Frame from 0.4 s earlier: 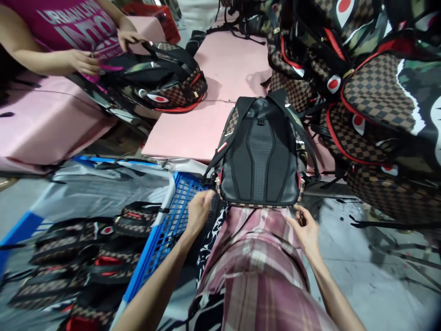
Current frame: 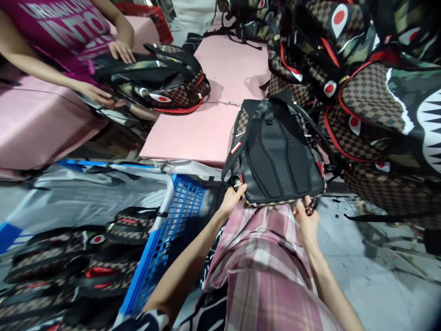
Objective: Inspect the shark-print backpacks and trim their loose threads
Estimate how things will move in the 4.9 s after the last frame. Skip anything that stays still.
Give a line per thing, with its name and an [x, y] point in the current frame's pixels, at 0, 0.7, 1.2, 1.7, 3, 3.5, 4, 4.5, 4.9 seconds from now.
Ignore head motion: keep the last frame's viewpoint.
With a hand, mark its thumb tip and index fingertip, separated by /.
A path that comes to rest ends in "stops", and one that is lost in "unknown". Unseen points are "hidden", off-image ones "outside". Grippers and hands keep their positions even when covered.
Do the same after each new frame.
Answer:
checkered shark-print backpack: [277, 154] [279, 150] [272, 150] [271, 150] [273, 151] [275, 150] [282, 157] [263, 163] [264, 161]
small black thread snips: [311, 205] [271, 194] [260, 200] [254, 197] [265, 215] [252, 196] [265, 201] [326, 202] [318, 187]
right hand: [294, 204]/[295, 198] [264, 195]/[266, 204] [257, 204]/[257, 210] [256, 202]/[257, 192] [267, 211]/[264, 199] [252, 197]/[252, 194] [274, 200]/[267, 197] [315, 199]/[311, 198] [309, 182]/[311, 187]

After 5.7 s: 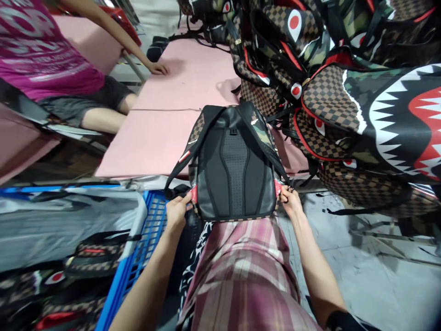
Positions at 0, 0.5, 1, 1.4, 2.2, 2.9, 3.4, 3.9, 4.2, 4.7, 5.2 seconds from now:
checkered shark-print backpack: [234, 165] [238, 165] [242, 167] [240, 167] [234, 191] [238, 188] [238, 191] [237, 187] [238, 181] [239, 179] [229, 164]
small black thread snips: [289, 190] [288, 191] [292, 191] [288, 188] hidden hidden [252, 157] [247, 159] [271, 163] [277, 169] hidden
left hand: [193, 193]/[189, 199] [185, 210]/[178, 216] [219, 200]/[218, 206] [208, 180]/[212, 177] [209, 194]/[209, 199] [219, 177]/[229, 172] [190, 146]/[193, 135] [184, 131]/[190, 119] [189, 155]/[183, 133] [206, 166]/[192, 147] [195, 171]/[205, 173]
right hand: [281, 188]/[284, 192] [281, 188]/[285, 192] [283, 188]/[286, 192] [278, 186]/[282, 190] [240, 164]/[236, 165] unknown

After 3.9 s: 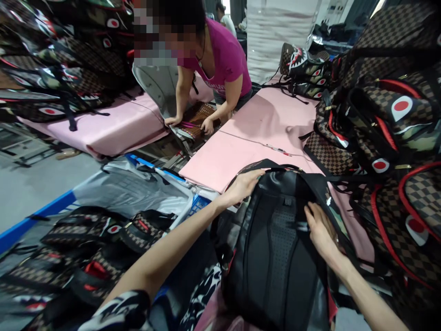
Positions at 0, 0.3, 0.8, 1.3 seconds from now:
checkered shark-print backpack: [281, 253] [284, 245] [286, 243] [295, 245]
small black thread snips: [300, 226] [328, 245] [332, 255] hidden
left hand: [258, 182]/[267, 174] [250, 198]/[253, 178] [262, 219]/[255, 192] [265, 242]/[266, 236]
right hand: [317, 226]/[303, 207] [328, 242]/[335, 225] [323, 251]/[335, 231] unknown

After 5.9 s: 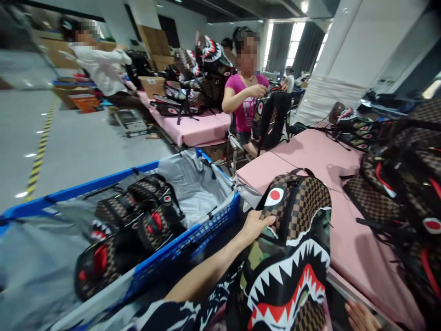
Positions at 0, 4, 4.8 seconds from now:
checkered shark-print backpack: [289, 259] [328, 257] [320, 254]
left hand: [275, 216]/[272, 221] [275, 243]/[276, 248] [271, 246]/[272, 252]

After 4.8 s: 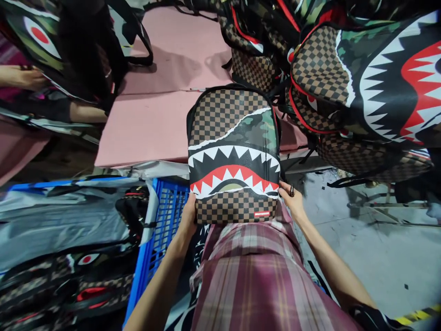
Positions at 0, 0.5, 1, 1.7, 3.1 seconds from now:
small black thread snips: [291, 190] [284, 159] [281, 149] [284, 140] [269, 200]
right hand: [280, 190]/[279, 183] [279, 159]/[277, 153] [275, 148]/[275, 142] [274, 140]/[279, 145] [270, 198]/[263, 199]

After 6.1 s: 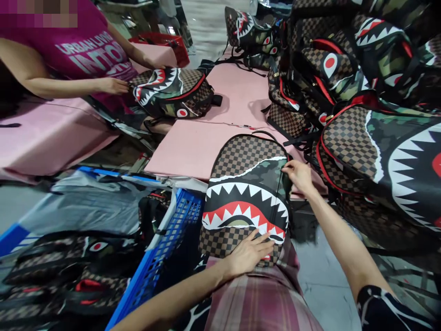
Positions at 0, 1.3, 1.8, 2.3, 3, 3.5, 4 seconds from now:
checkered shark-print backpack: [247, 200] [247, 196] [243, 196] [241, 202] [266, 212] [249, 214] [259, 204]
small black thread snips: hidden [304, 185] [294, 183] [282, 180] [303, 169] [326, 157] [310, 248]
left hand: [265, 256]/[276, 250] [211, 170]/[211, 166] [209, 167]/[210, 168] [210, 166]/[211, 169] [240, 174]/[234, 180] [217, 149]/[224, 161] [212, 232]/[214, 233]
right hand: [282, 170]/[282, 170] [303, 188]/[301, 191] [278, 184]/[278, 186] [275, 185]/[284, 186] [304, 185]/[311, 189] [305, 162]/[303, 164] [294, 250]/[293, 254]

